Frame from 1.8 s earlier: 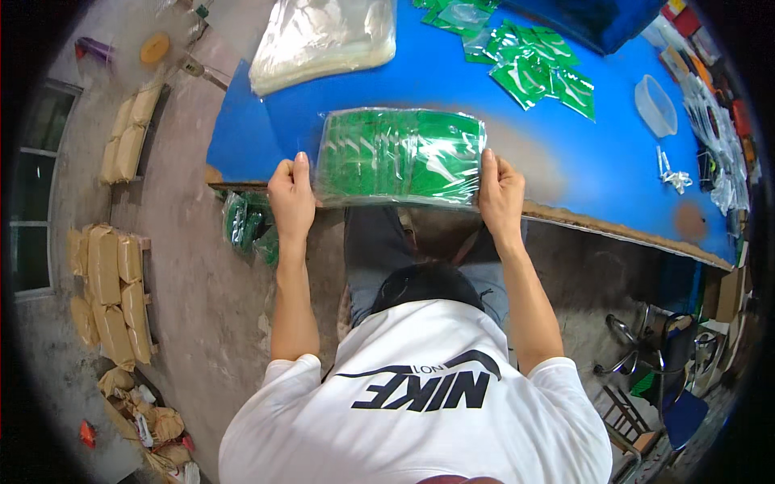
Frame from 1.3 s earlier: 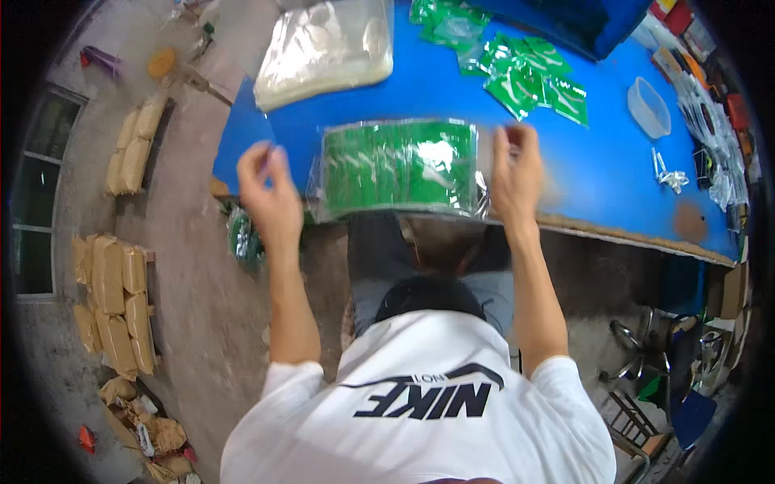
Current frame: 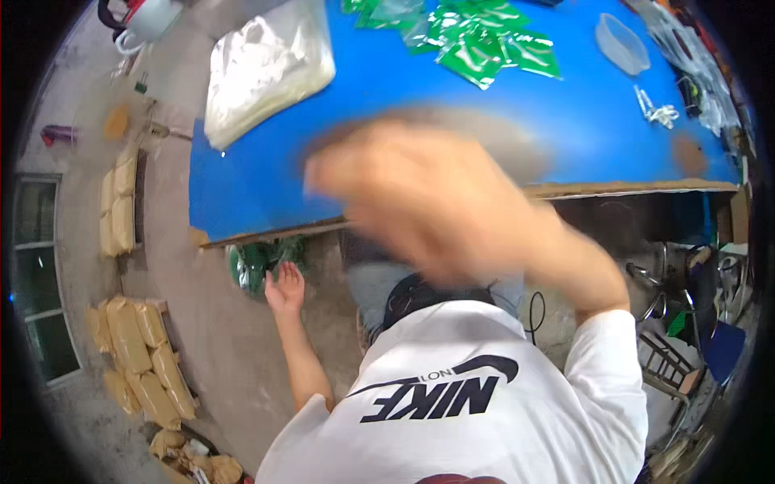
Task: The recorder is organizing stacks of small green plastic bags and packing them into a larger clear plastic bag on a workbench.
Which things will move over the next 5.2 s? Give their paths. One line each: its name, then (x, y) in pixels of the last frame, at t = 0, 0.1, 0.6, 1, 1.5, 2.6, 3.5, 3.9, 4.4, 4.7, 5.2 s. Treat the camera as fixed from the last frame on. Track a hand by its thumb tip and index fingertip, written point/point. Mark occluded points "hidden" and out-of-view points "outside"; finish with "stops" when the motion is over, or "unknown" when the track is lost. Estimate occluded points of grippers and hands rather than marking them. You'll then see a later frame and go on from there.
stack of small green plastic bags: (487, 41) (487, 41) (441, 109) (432, 120) (346, 211) (373, 219) (332, 242) (340, 256) (360, 220) (364, 230) (349, 223)
left hand: (263, 270)/(280, 262) (267, 272)/(282, 265) (367, 251)/(382, 252) (381, 229)/(399, 226) (350, 234)/(349, 220) (374, 241)/(365, 220) (345, 258)/(340, 236) (350, 270)/(341, 246) (369, 250)/(366, 226) (373, 250)/(370, 225) (363, 245)/(357, 223)
right hand: (385, 211)/(366, 168) (432, 79)/(431, 21) (419, 127)/(432, 72) (417, 248)/(412, 201) (424, 201)/(407, 179) (468, 185)/(484, 137) (387, 226)/(386, 172) (382, 230)/(376, 211) (410, 221)/(396, 201) (440, 147)/(447, 109) (410, 177)/(398, 151)

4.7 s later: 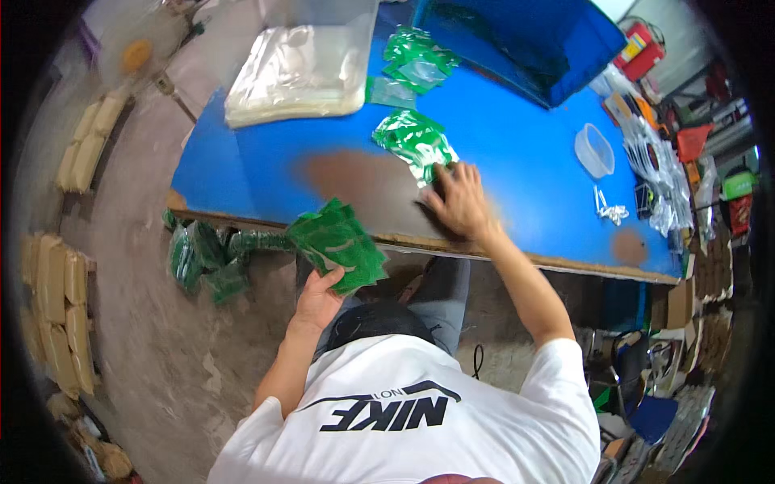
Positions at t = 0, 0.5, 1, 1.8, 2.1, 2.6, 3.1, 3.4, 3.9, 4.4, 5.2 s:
stack of small green plastic bags: (337, 246) (326, 234) (320, 234) (327, 252) (338, 275) (347, 253) (364, 253) (373, 259) (359, 247) (326, 250) (346, 249)
loose pile of small green plastic bags: (419, 59) (419, 59) (419, 59) (419, 59) (424, 63) (448, 139) (458, 171) stops
single small green plastic bag: hidden hidden hidden hidden hidden hidden (465, 215) (476, 216) (372, 261) (322, 274) (396, 251)
left hand: (342, 266)/(343, 243) (335, 258)/(333, 237) (318, 264)/(320, 242) (324, 277)/(326, 254) (333, 298)/(333, 269) (342, 279)/(345, 252) (358, 276)/(363, 253) (360, 283)/(370, 255) (348, 260)/(373, 248) (329, 262)/(367, 254) (328, 267)/(343, 243)
right hand: (426, 194)/(440, 164) (394, 211)/(391, 185) (382, 192)/(387, 167) (410, 120)/(421, 101) (400, 72)/(419, 43) (409, 158)/(442, 119) (442, 262)/(459, 215) (491, 235)/(488, 218) (398, 287)/(386, 271) (354, 307)/(332, 288) (402, 240)/(391, 236)

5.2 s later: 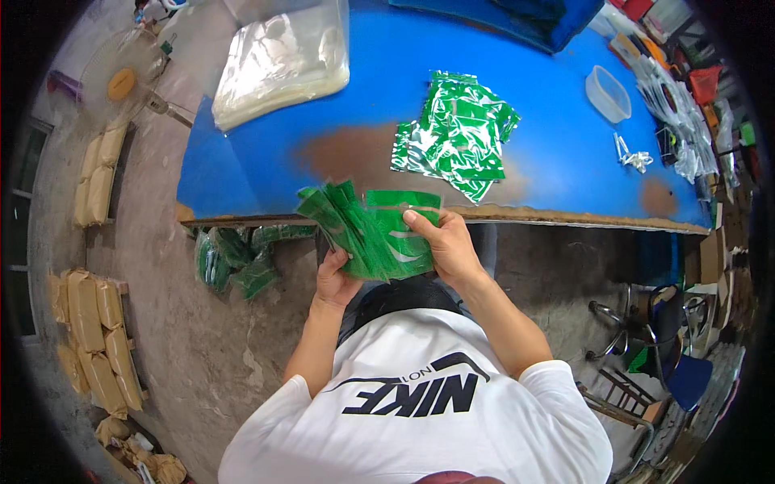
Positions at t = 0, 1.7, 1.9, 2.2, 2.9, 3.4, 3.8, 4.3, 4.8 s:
stack of small green plastic bags: (354, 232) (346, 222) (344, 227) (370, 231) (383, 225) (339, 236) (359, 226) (359, 226) (353, 232)
loose pile of small green plastic bags: (460, 133) (460, 133) (460, 133) (462, 134) (452, 129) (466, 108) stops
single small green plastic bag: (403, 226) (534, 228) hidden hidden hidden hidden hidden hidden hidden
left hand: (339, 253)/(352, 226) (322, 243)/(337, 227) (342, 250)/(348, 227) (363, 254)/(366, 230) (383, 249)/(386, 227) (340, 264)/(342, 237) (360, 253)/(364, 228) (365, 256)/(363, 231) (359, 253)/(361, 230)
right hand: (408, 214)/(397, 211) (533, 221)/(526, 221) (468, 266)/(463, 261) (464, 138)/(471, 110) (453, 227)/(459, 185) (424, 225)/(419, 194) (424, 180)/(427, 170) (412, 221)/(393, 202) (401, 193)/(400, 190)

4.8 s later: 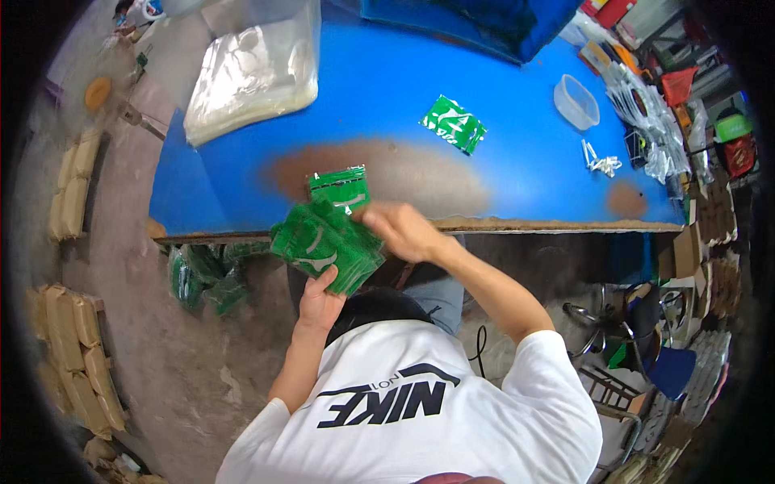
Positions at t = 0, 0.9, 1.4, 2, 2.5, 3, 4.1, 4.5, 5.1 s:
stack of small green plastic bags: (327, 246) (332, 194) (363, 150) (362, 176) (391, 180) (338, 221) (349, 195) (360, 185) (358, 165)
large blue plastic crate: (472, 23) (472, 23) (472, 23) (472, 23) (472, 23) (472, 23) (472, 23) outside (498, 16)
loose pile of small green and clear bags: hidden hidden hidden hidden hidden (498, 29) (461, 103) (435, 148) (435, 148)
left hand: (333, 266)/(335, 244) (341, 236)/(331, 204) (368, 184)/(342, 122) (366, 195)/(364, 171) (392, 206)/(391, 182) (371, 230)/(359, 212) (362, 214)/(348, 201) (374, 205)/(359, 191) (374, 188)/(356, 171)
right hand: (373, 207)/(372, 204) (371, 208)/(403, 155) (365, 187)/(390, 133) (373, 195)/(388, 158) (417, 147)/(416, 144) (488, 23)/(506, 17) (462, 75)/(487, 55) (552, 36)/(554, 33) (580, 99)/(581, 96)

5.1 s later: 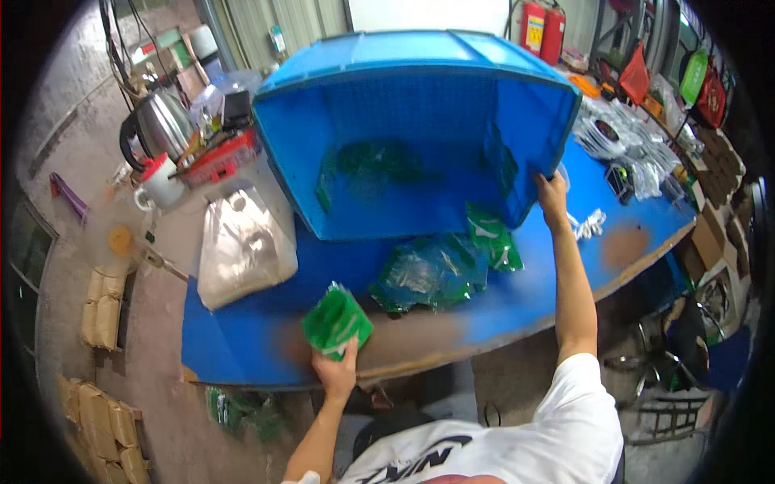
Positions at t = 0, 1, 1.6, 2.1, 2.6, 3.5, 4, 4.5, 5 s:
stack of small green plastic bags: (337, 322) (312, 394) (314, 387) (318, 389) (317, 395) (305, 385) (317, 388) (299, 385) (298, 401)
large blue plastic crate: (415, 139) (351, 272) stops
left hand: (354, 340)/(336, 328) (321, 408)/(323, 390) (318, 407)/(325, 385) (325, 412)/(328, 391) (310, 428)/(318, 398) (312, 414)/(312, 393) (323, 421)/(318, 403) (301, 416)/(312, 390) (295, 437)/(299, 408)
right hand: (532, 171)/(533, 166) (361, 382)/(345, 361) (351, 369)/(358, 372) (350, 378)/(344, 365) (370, 352)/(371, 343) (360, 375)/(337, 359) (364, 383)/(350, 365) (329, 384)/(332, 381) (347, 381)/(338, 361)

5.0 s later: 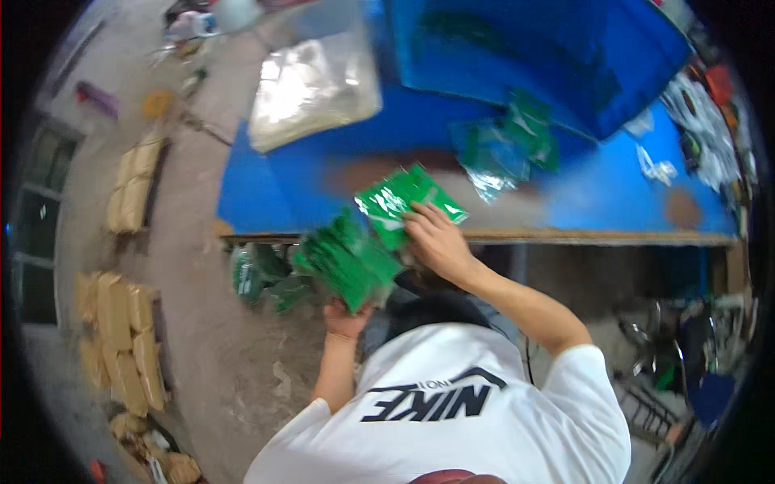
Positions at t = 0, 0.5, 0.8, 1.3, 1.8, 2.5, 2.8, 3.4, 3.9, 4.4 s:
stack of small green plastic bags: (346, 259) (359, 232) (367, 238) (377, 228) (382, 236) (378, 229) (373, 241) (350, 231) (362, 186) (381, 160)
left hand: (334, 300)/(345, 268) (348, 271)/(363, 244) (352, 284)/(361, 253) (376, 263)/(386, 243) (383, 264)/(382, 245) (353, 270)/(367, 246) (345, 275)/(358, 251) (321, 275)/(342, 243) (376, 210)/(366, 192) (389, 199)/(377, 166)
right hand: (413, 241)/(411, 215) (403, 227)/(403, 215) (502, 169)/(513, 145) (390, 255)/(397, 233) (408, 229)/(422, 217) (421, 214)/(418, 213) (410, 251)/(405, 235) (423, 226)/(428, 201) (424, 193)/(433, 162) (425, 167)/(438, 111)

